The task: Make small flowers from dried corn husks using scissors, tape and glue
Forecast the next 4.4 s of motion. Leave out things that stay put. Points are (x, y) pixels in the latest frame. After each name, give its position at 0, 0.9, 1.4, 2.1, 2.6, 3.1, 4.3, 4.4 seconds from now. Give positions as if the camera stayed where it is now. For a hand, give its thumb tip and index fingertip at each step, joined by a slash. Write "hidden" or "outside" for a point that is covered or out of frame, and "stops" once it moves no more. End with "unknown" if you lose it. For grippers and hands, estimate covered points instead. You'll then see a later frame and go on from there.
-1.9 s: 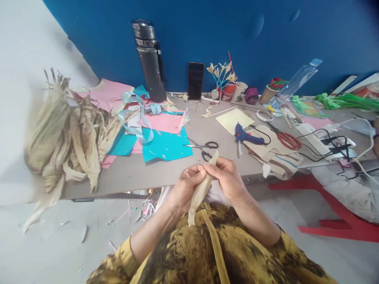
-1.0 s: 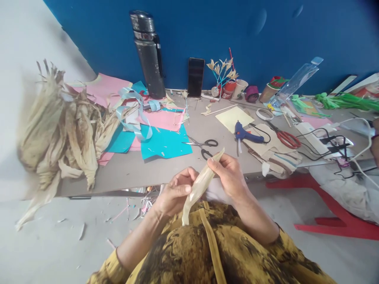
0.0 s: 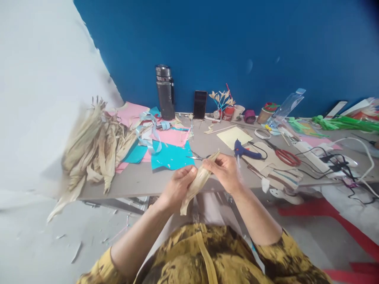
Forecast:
long dried corn husk: (199, 181) (206, 138) (207, 136) (207, 135) (206, 136) (201, 134) (206, 147) (206, 148)
left hand: (200, 167)/(196, 179) (206, 129)/(202, 142) (203, 133)/(197, 143) (200, 132)/(197, 142) (200, 132)/(197, 142) (196, 130)/(193, 140) (207, 133)/(203, 143) (205, 132)/(204, 143)
right hand: (203, 161)/(208, 168) (204, 132)/(205, 134) (216, 125)/(215, 132) (218, 123)/(214, 131) (215, 127)/(213, 133) (222, 124)/(224, 127) (205, 142)/(208, 147) (205, 143)/(208, 147)

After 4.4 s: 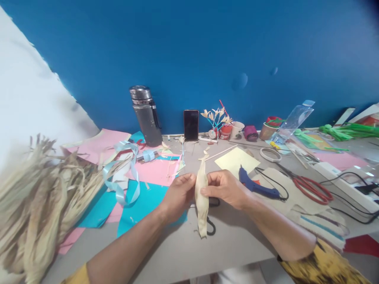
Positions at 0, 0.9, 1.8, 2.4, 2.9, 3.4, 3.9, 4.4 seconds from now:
long dried corn husk: (202, 198) (188, 184) (190, 183) (191, 188) (184, 186) (188, 187) (183, 188) (180, 180)
black-handled scissors: (208, 216) (198, 209) (208, 173) (202, 186) (200, 182) (199, 178) (200, 177) (202, 181)
left hand: (199, 174)/(198, 187) (191, 168)/(186, 175) (189, 170)/(186, 178) (192, 174)/(189, 181) (186, 167)/(183, 174) (188, 166)/(186, 175) (187, 166)/(184, 175) (185, 165)/(181, 173)
right hand: (199, 191)/(205, 192) (208, 204)/(211, 197) (213, 175)/(214, 179) (201, 177)/(202, 187) unknown

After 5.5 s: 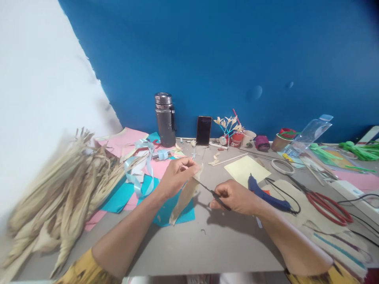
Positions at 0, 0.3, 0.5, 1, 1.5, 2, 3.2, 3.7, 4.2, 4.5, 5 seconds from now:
long dried corn husk: (184, 199) (177, 218) stops
black-handled scissors: (213, 193) (211, 194) (219, 177) (223, 173) (226, 171) (230, 173) (230, 172) (228, 169) (212, 185) (212, 188) (212, 189)
small corn husk piece: hidden (196, 171) (190, 164) (210, 182) (212, 183) (214, 187) (213, 185) (208, 179) (194, 165) stops
left hand: (199, 167)/(197, 172) (196, 168)/(194, 174) (191, 159)/(188, 164) (214, 179)/(208, 186) (214, 178)/(207, 183) (217, 183)/(217, 188) (214, 180)/(215, 186) (210, 174)/(205, 180) (197, 165)/(194, 170) (195, 168)/(192, 173) (195, 169)/(191, 172)
right hand: (209, 205)/(225, 206) (210, 205)/(228, 204) (212, 185)/(219, 188) (213, 186)/(215, 182) (214, 185)/(216, 178) (215, 187)/(219, 181) (214, 189)/(218, 181) (222, 179)/(218, 179) (208, 198)/(213, 200) (207, 200)/(218, 205) (209, 200)/(216, 207)

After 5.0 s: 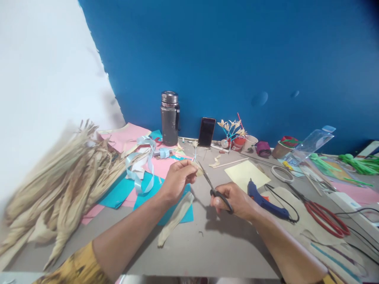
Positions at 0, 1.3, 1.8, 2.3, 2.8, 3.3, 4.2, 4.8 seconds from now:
black-handled scissors: (213, 191) (212, 190) (212, 192) (215, 185) (231, 173) (222, 177) (210, 189) (210, 190)
small corn husk piece: (198, 169) (197, 167) (193, 165) (198, 168) (215, 184) (208, 169) (204, 170) (202, 168)
left hand: (198, 170)/(193, 173) (199, 167)/(194, 171) (198, 166)/(192, 171) (200, 168)/(195, 170) (215, 185)/(208, 186) (210, 176)/(204, 180) (208, 174)/(202, 179) (207, 173)/(201, 179)
right hand: (209, 202)/(216, 210) (208, 199)/(217, 213) (207, 202)/(217, 213) (208, 194)/(214, 202) (216, 183)/(219, 181) (216, 181)/(214, 193) (204, 195)/(211, 210) (203, 196)/(212, 210)

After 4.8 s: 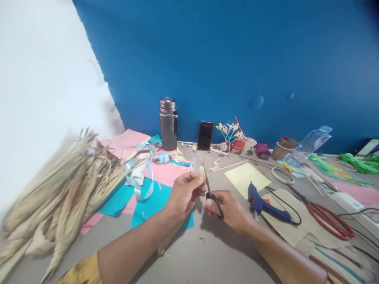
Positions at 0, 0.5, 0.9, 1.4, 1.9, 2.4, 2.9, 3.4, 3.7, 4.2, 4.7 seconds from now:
left hand: (206, 178)/(200, 183) (205, 179)/(200, 182) (204, 178)/(200, 181) (201, 178)/(197, 181) (197, 178)/(192, 180) (200, 181)/(196, 182) (195, 168)/(198, 179) (197, 176)/(194, 182) (204, 182)/(199, 185) (201, 179)/(199, 182) (202, 178)/(198, 181)

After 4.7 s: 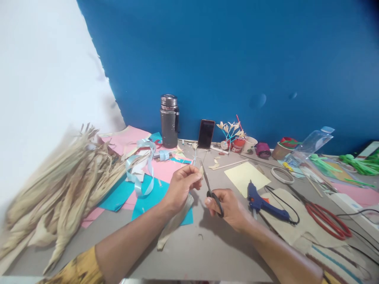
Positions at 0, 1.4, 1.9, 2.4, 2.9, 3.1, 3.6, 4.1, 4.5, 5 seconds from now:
black-handled scissors: (210, 192) (234, 177) (212, 188) (209, 191) (209, 192) (210, 189) (212, 194) stops
small corn husk piece: (200, 172) (210, 183) (199, 171) (200, 172) (199, 171) (198, 172) (198, 175) stops
left hand: (202, 175)/(198, 179) (218, 188)/(214, 189) (203, 180)/(202, 184) (202, 181)/(200, 183) (200, 179)/(197, 181) (197, 175)/(194, 175) (195, 178)/(191, 179) stops
right hand: (201, 201)/(214, 214) (218, 184)/(221, 183) (205, 195)/(210, 205) (203, 200)/(212, 215) (201, 200)/(215, 214) (206, 195)/(212, 212) (210, 204)/(217, 217) (210, 207)/(220, 217) (209, 209)/(220, 217) (209, 210)/(221, 219)

